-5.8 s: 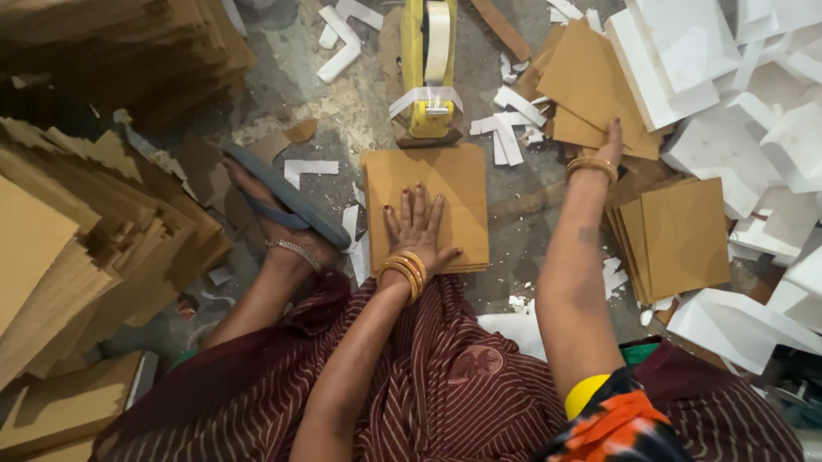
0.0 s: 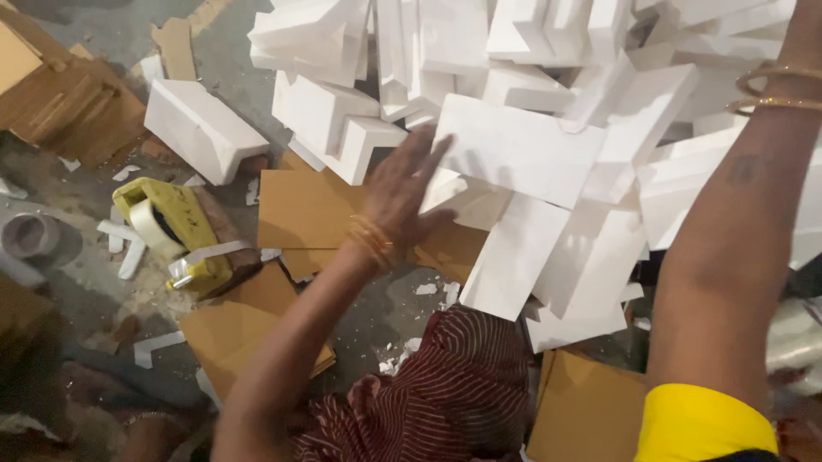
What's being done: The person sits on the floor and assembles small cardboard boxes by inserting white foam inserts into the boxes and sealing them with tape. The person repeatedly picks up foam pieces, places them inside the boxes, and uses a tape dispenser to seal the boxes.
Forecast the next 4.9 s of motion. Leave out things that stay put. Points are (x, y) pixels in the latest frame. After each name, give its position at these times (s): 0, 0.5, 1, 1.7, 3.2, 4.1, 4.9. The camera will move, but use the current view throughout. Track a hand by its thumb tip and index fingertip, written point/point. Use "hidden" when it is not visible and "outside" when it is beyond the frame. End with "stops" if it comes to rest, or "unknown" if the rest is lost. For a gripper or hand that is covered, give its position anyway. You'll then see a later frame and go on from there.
narrow white foam insert: (516, 257) (516, 257) (516, 257) (516, 257) (516, 257) (542, 282) (457, 124)
wide white foam insert: hidden hidden hidden hidden (655, 232) (763, 238) hidden
angled white foam insert: (516, 149) (508, 128) (496, 143) (409, 198) stops
left hand: (460, 211)/(450, 130) (459, 200)/(464, 143) (455, 205)/(455, 136) (385, 257)/(375, 205) (401, 303)/(388, 270) (516, 315)/(505, 291) (454, 142)/(392, 107)

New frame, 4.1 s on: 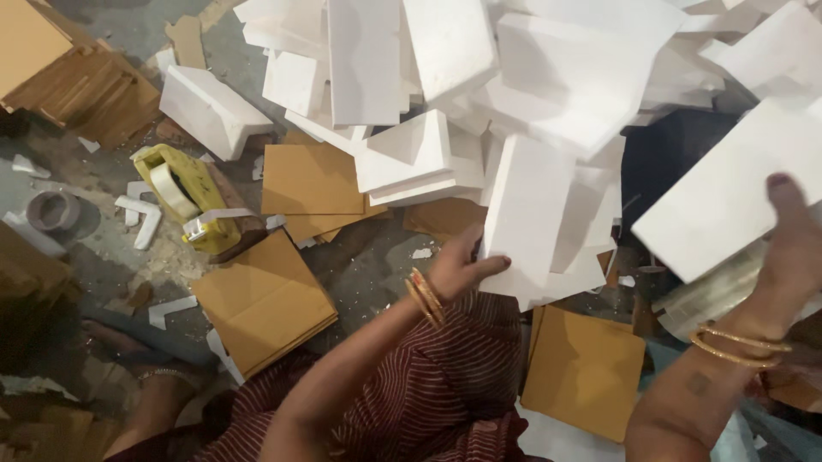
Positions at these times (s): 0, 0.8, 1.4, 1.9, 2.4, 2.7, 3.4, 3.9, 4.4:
narrow white foam insert: (527, 214) (448, 68) (458, 78) (458, 78) (458, 78) hidden hidden hidden hidden
left hand: (506, 262)/(497, 245) (447, 97)/(390, 73) (427, 189)/(408, 160) (329, 346)/(322, 337) (325, 332)/(314, 325) (281, 323)/(271, 315) outside outside/(64, 453) (258, 347)/(249, 336)

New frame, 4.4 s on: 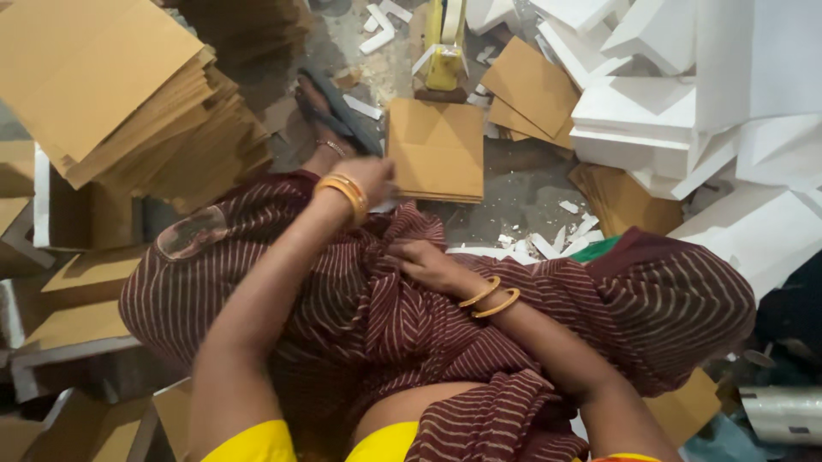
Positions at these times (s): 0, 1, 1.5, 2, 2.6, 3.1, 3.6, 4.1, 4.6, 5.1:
left hand: (388, 187)/(381, 176) (389, 260)/(381, 248) (402, 288)/(408, 278) (459, 209)/(457, 194) (455, 243)/(457, 242) (419, 244)/(415, 231) (361, 185)/(349, 168) (392, 275)/(383, 272) (377, 286)/(378, 259) (4, 103)/outside
right hand: (392, 264)/(389, 258) (455, 241)/(462, 225) (490, 224)/(499, 200) (556, 135)/(554, 130) (545, 135)/(552, 117) (490, 169)/(490, 166) (468, 227)/(475, 216) (472, 223)/(480, 223) (451, 185)/(449, 178) (256, 72)/(261, 56)

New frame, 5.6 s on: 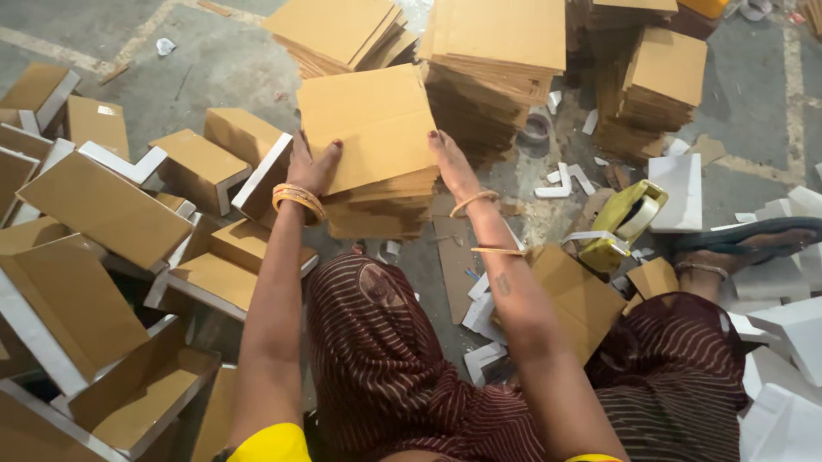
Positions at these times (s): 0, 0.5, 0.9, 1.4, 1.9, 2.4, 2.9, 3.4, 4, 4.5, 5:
thick bunch of cardboard sheets: (367, 127) (379, 135) (522, 204) (661, 302) (493, 294) (453, 306) (439, 287) (427, 277) stops
left hand: (341, 145)/(296, 128) (339, 151)/(312, 126) (460, 216)/(415, 142) (582, 307)/(591, 237) (457, 286)/(442, 246) (405, 299)/(408, 266) (430, 284)/(433, 254) (457, 300)/(459, 278) (517, 337)/(517, 312) (521, 316)/(513, 278) (519, 302)/(516, 265)
right hand: (431, 136)/(429, 133) (436, 164)/(435, 146) (548, 268)/(565, 237) (631, 360)/(658, 330) (514, 328)/(516, 307) (470, 345)/(462, 333) (436, 331)/(440, 305) (707, 441)/(747, 435) (696, 391)/(708, 378) (585, 338)/(603, 324) (592, 341)/(604, 324)

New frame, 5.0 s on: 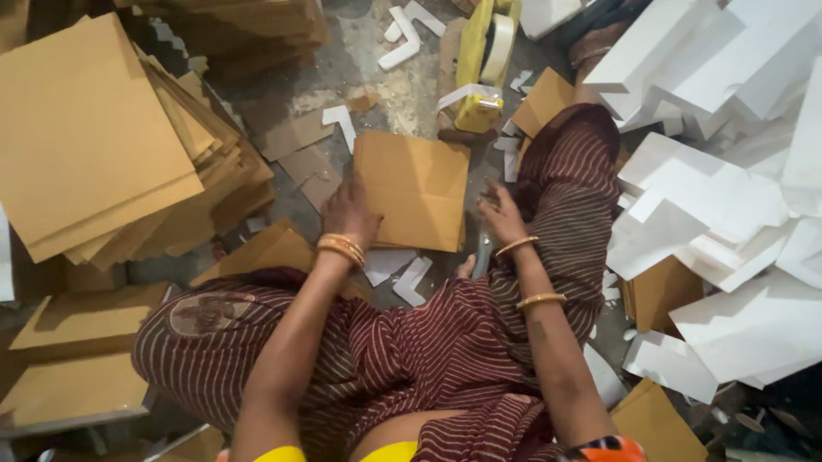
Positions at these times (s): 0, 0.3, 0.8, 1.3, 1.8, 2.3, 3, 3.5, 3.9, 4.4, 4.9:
yellow tape dispenser: (484, 67) (484, 67) (484, 67) (484, 67) (484, 67) (476, 63) (447, 62) stops
left hand: (385, 214)/(363, 177) (438, 307)/(416, 299) (443, 313)/(424, 281) (417, 284)/(405, 256) (398, 175)/(387, 148) (452, 111)/(440, 98) (416, 95)/(404, 87) (400, 184)/(360, 159) (396, 190)/(358, 159) (396, 191)/(364, 154) (397, 190)/(380, 150)
right hand: (478, 204)/(485, 180) (468, 227)/(476, 201) (531, 214)/(524, 199) (532, 209)/(524, 196) (519, 91)/(508, 100) (505, 90)/(486, 103) (471, 95)/(468, 94) (451, 187)/(473, 164) (447, 178)/(477, 152) (650, 279)/(668, 229) (641, 261)/(704, 254)

